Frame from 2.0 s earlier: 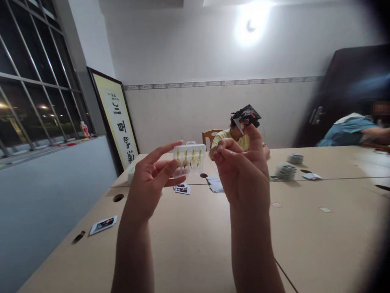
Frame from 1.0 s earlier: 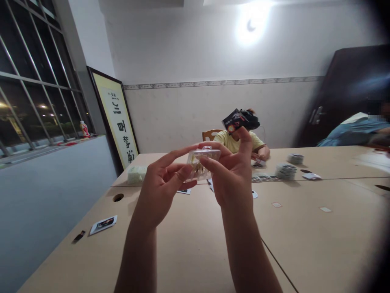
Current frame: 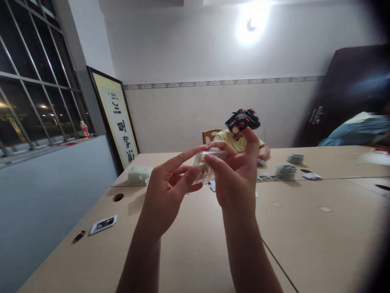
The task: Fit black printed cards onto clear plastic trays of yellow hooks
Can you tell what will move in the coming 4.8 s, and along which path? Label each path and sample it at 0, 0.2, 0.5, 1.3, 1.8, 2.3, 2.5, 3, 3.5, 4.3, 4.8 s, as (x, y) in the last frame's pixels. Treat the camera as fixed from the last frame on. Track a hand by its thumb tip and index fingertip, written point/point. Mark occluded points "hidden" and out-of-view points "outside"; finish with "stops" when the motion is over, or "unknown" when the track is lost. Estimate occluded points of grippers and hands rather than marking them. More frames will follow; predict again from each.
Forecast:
clear plastic tray of yellow hooks: (206, 166) (206, 166) (203, 167) (194, 167) (194, 165) (195, 165) (195, 166) (196, 166) (198, 167) (200, 170) (200, 172)
black printed card: (238, 122) (241, 122) (239, 123) (242, 157) (210, 165) (214, 164) (217, 162) (215, 162) (214, 164) stops
left hand: (209, 165)/(205, 146) (208, 165)/(205, 146) (205, 164)/(201, 148) (193, 155)/(181, 156) (196, 161)/(192, 147) (198, 162)/(197, 148) (196, 160)/(198, 148) (197, 160)/(199, 148) stops
right hand: (205, 157)/(239, 129) (205, 156)/(243, 129) (213, 155)/(241, 131) (234, 148)/(244, 152) (206, 159)/(206, 164) (198, 165)/(207, 163) (202, 163)/(207, 159) (205, 159)/(206, 160) (201, 160)/(208, 158) (205, 159)/(207, 162) (207, 158)/(208, 161)

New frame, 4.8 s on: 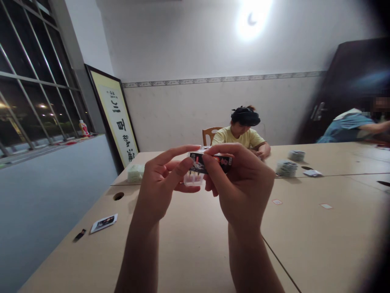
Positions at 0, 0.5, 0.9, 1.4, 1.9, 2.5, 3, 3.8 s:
clear plastic tray of yellow hooks: (197, 169) (198, 169) (199, 170) (199, 170) (199, 170) (196, 168) (189, 165) (189, 165)
black printed card: (210, 163) (211, 163) (210, 163) (211, 163) (208, 163) (204, 161) (191, 156) (192, 155)
left hand: (197, 159)/(199, 147) (198, 159)/(199, 148) (198, 159)/(199, 150) (197, 158)/(198, 150) (197, 156)/(198, 153) (194, 153)/(193, 152) (182, 150)/(178, 150) (182, 150)/(180, 150)
right hand: (205, 155)/(206, 158) (205, 155)/(206, 158) (205, 155)/(205, 159) (204, 156)/(204, 159) (203, 158)/(203, 161) (202, 154)/(203, 152) (196, 154)/(209, 153) (204, 149)/(210, 156)

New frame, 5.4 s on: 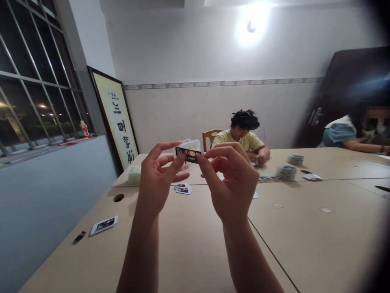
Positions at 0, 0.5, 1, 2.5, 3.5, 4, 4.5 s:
clear plastic tray of yellow hooks: (188, 157) (193, 161) (202, 166) (200, 161) (204, 166) stops
black printed card: (189, 155) (194, 154) (202, 158) (198, 158) (203, 159) stops
left hand: (191, 154)/(181, 145) (189, 150)/(185, 148) (197, 155)/(192, 151) (204, 165)/(187, 150) (194, 150)/(192, 154) stops
right hand: (199, 157)/(202, 163) (205, 149)/(208, 155) (213, 150)/(217, 159) (211, 158)/(216, 166) (213, 151)/(221, 162) stops

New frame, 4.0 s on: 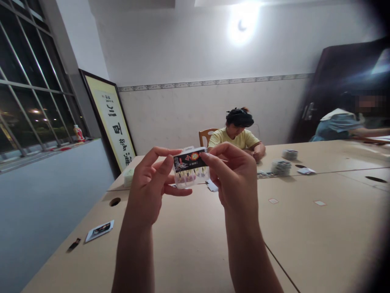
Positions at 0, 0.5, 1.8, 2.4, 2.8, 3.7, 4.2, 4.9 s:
clear plastic tray of yellow hooks: (191, 168) (190, 169) (187, 164) (184, 164) (182, 163) (179, 161) (187, 161) (185, 161)
black printed card: (191, 160) (190, 160) (183, 159) (181, 158) (180, 158) (176, 159) (184, 161) (175, 165)
left hand: (179, 154)/(178, 156) (179, 152)/(177, 156) (195, 172)/(176, 153) (192, 166)/(174, 154) (191, 165)/(172, 153) (185, 164)/(171, 151) (191, 166)/(180, 153) (190, 169)/(177, 153)
right hand: (200, 152)/(210, 163) (199, 151)/(210, 162) (194, 154)/(198, 161) (191, 154)/(195, 162) (189, 153)/(193, 163) (186, 159)/(189, 163) (187, 157)/(196, 168) (180, 170)/(181, 192)

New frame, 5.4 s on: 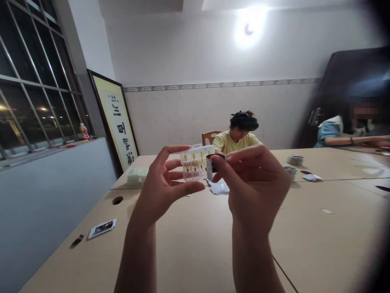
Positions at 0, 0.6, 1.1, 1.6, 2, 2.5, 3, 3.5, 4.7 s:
clear plastic tray of yellow hooks: (197, 163) (197, 165) (194, 168) stops
black printed card: (215, 165) (199, 168) (199, 163) (198, 163) (198, 163) (197, 163) (197, 163) (197, 162) (193, 161)
left hand: (207, 186)/(190, 151) (194, 163)/(187, 152) (191, 161)/(188, 153) (189, 158)/(190, 152) (189, 157)/(189, 152) (187, 158)/(188, 151) (188, 158)/(188, 151) (187, 158)/(188, 152) (186, 156)/(185, 152)
right hand: (211, 157)/(226, 165) (204, 161)/(218, 167) (204, 159)/(221, 166) (203, 159)/(218, 165) (204, 161)/(218, 164) (203, 161)/(219, 166) (203, 160)/(218, 165) (202, 159)/(217, 164) (200, 157)/(212, 164)

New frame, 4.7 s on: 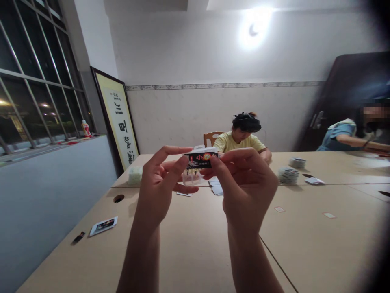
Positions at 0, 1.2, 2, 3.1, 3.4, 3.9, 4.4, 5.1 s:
left hand: (194, 155)/(192, 151) (193, 156)/(191, 152) (196, 158)/(196, 154) (197, 158)/(196, 155) (197, 157)/(196, 154) (195, 159)/(194, 154) (197, 158)/(194, 154) (202, 158)/(195, 156)
right hand: (209, 156)/(220, 164) (216, 153)/(220, 162) (216, 152)/(223, 163) (217, 151)/(223, 163) (217, 151)/(225, 163) (218, 152)/(225, 164) (219, 152)/(228, 165) (224, 150)/(227, 153)

